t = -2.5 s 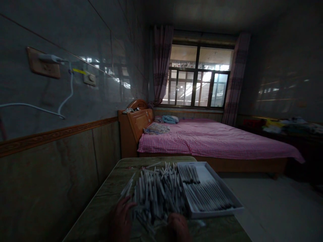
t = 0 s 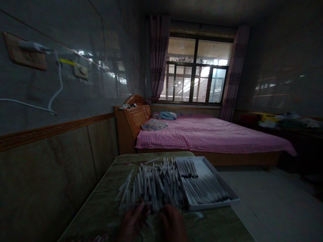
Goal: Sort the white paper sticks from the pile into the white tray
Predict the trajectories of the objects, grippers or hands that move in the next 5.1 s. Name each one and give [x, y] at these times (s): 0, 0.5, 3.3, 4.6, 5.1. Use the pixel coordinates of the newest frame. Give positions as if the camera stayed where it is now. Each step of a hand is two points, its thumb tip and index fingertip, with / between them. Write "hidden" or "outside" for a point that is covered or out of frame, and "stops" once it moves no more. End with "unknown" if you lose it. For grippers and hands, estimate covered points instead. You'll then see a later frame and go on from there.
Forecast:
white paper stick: [136, 204] [139, 206] [142, 208] stops
left hand: [145, 205]/[143, 201] [152, 206]/[147, 205] [154, 207]/[150, 208] unknown
right hand: [164, 215]/[159, 215] [162, 208]/[161, 207] [162, 212]/[159, 217] [162, 214]/[157, 219] [162, 213]/[158, 220]

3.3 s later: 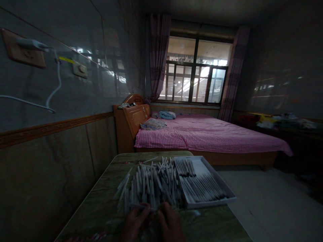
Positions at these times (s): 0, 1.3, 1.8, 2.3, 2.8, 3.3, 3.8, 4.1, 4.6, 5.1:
white paper stick: [140, 206] [143, 207] [142, 207] [143, 206] [147, 203] [168, 196] [174, 196] [172, 195] [170, 195] [160, 204]
right hand: [159, 211]/[156, 215] [159, 212]/[155, 217] [159, 212]/[156, 218] [157, 211]/[153, 220] [156, 206]/[155, 222] [175, 204]/[174, 215] [181, 201]/[176, 206] [179, 200]/[173, 201] [175, 202]/[170, 204] [172, 212]/[164, 210]

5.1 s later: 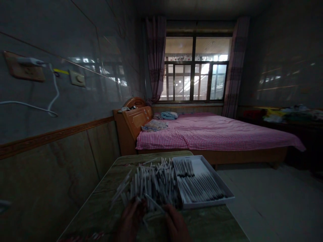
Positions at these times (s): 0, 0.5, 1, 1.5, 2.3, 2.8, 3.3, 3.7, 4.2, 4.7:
white paper stick: [155, 204] [152, 210] [149, 210] [152, 213] hidden hidden [192, 166] [189, 167] [193, 168] [193, 168]
right hand: [166, 213]/[160, 210] [163, 219]/[157, 215] [164, 224]/[157, 215] [163, 221]/[159, 221] [176, 193]/[176, 198] unknown

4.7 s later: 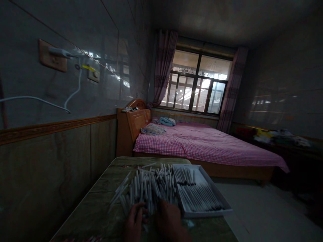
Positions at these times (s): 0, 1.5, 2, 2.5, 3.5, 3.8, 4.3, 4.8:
white paper stick: hidden hidden hidden [159, 200] [129, 203] [117, 202] hidden hidden
right hand: [162, 212]/[159, 209] [167, 221]/[162, 219] [169, 217]/[167, 219] [172, 209]/[170, 215] [160, 217]/[158, 223] [164, 205]/[160, 204] [164, 196]/[160, 193] [159, 217]/[156, 218]

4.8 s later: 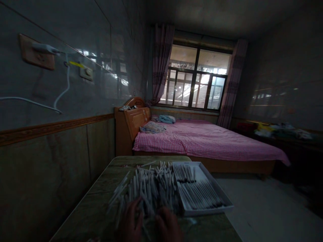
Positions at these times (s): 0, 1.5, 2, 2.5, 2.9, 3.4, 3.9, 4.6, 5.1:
white paper stick: hidden [126, 203] [125, 205] [138, 205] [147, 211] hidden hidden [141, 208] [142, 207]
left hand: [138, 209]/[141, 199] [132, 204]/[134, 205] [131, 205]/[131, 204] [149, 208]/[143, 208] [153, 212]/[151, 214] [134, 209]/[134, 203] [140, 209]/[139, 203] [149, 208]/[144, 206] [151, 208]/[146, 207]
right hand: [158, 216]/[156, 217] [164, 222]/[160, 221] [164, 225]/[159, 224] [161, 222]/[158, 223] [157, 223]/[161, 220] [153, 222]/[146, 217] [156, 223]/[149, 219] [158, 211]/[156, 209] [159, 210]/[156, 209]

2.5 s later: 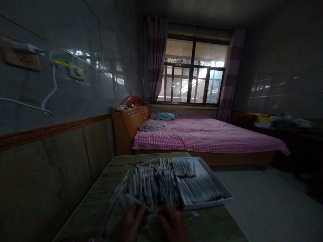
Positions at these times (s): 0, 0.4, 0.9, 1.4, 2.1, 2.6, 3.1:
white paper stick: [138, 202] [147, 207] hidden hidden [141, 205] stops
left hand: [149, 205]/[144, 205] [153, 209]/[151, 211] [134, 207]/[133, 201] [140, 206]/[139, 201] [149, 205]/[145, 203] stops
right hand: [161, 217]/[159, 219] [157, 219]/[161, 216] [153, 218]/[147, 214] [157, 218]/[150, 215] [159, 207]/[156, 205] stops

